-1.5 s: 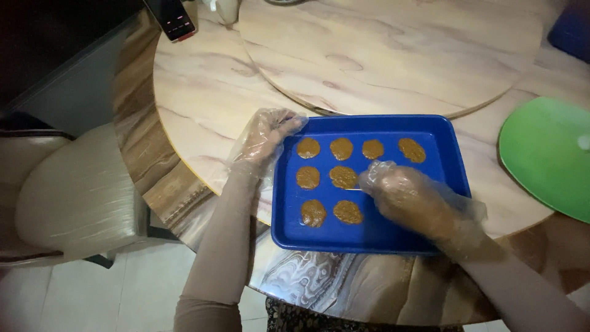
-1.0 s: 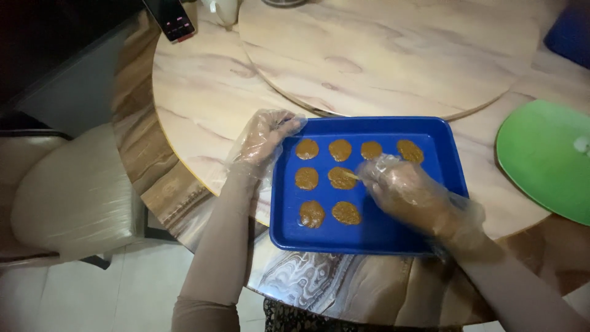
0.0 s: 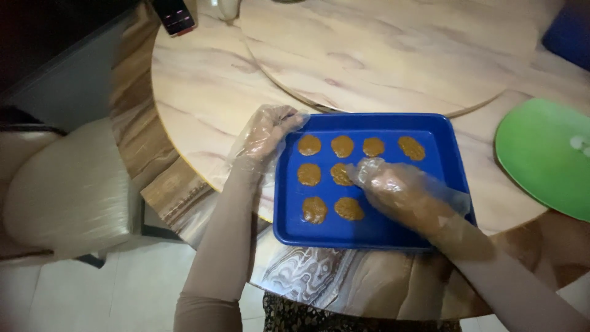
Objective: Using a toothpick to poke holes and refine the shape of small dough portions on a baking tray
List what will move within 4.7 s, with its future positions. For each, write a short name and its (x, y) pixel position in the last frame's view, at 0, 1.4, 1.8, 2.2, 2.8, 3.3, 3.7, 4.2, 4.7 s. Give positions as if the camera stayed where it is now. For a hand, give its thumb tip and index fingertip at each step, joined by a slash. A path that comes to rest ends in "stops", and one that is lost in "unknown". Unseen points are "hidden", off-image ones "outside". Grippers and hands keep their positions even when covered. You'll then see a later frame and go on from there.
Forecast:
wooden toothpick: (347, 172) (353, 168) (349, 176) (359, 169) (360, 170) (362, 171) (361, 170) (346, 168) (344, 172)
left hand: (307, 120)/(307, 124) (316, 103)/(307, 128) (318, 105)/(321, 126) (314, 112)/(312, 118) (307, 114)/(306, 116) (314, 115)/(316, 114) (300, 116)/(298, 113) (304, 112)/(304, 121) (305, 115)/(308, 124)
right hand: (379, 199)/(385, 195) (369, 176)/(361, 166) (364, 184)/(358, 186) (366, 172)/(355, 169) (367, 166)/(358, 160) (370, 161)/(362, 152) (368, 170)/(360, 161) (352, 172)/(344, 161) (351, 175)/(345, 163)

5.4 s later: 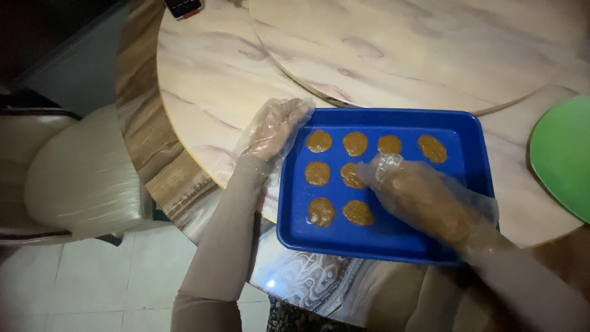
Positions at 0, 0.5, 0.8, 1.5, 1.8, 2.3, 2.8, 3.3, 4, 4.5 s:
wooden toothpick: (353, 174) (352, 178) (365, 149) (557, 48) (480, 98) (358, 177) (355, 180) (358, 180) (356, 172) (354, 174)
left hand: (312, 110)/(313, 118) (311, 112)/(316, 117) (314, 113)/(316, 108) (335, 105)/(328, 105) (336, 103)/(326, 104) (317, 106)/(318, 111) (322, 116)/(326, 119) (316, 111)/(317, 115) (316, 106)/(316, 110) (318, 107)/(322, 115)
right hand: (370, 178)/(365, 163) (364, 176)/(361, 158) (378, 151)/(377, 132) (551, 71)/outside (489, 90)/(502, 63) (374, 190)/(368, 181) (363, 194)/(349, 180) (358, 181)/(343, 169) (376, 181)/(370, 166) (377, 178)/(375, 164)

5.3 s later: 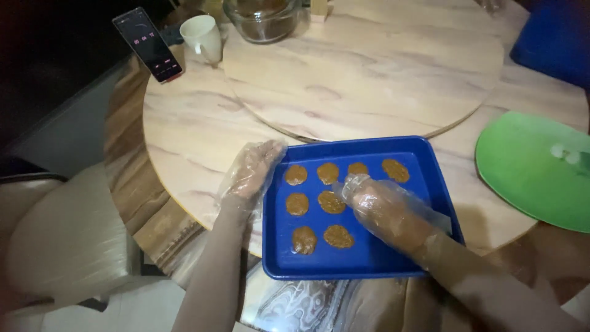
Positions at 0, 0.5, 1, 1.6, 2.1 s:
wooden toothpick: (336, 194) (334, 177) (340, 189) (337, 196) (333, 195)
left hand: (281, 145)/(284, 146) (288, 148)/(287, 138) (303, 155)/(300, 147) (281, 143)/(284, 146) (288, 146)/(286, 154)
right hand: (359, 204)/(346, 199) (360, 208)/(348, 199) (355, 207)/(347, 197) (340, 203)/(338, 188) (340, 213)/(343, 194)

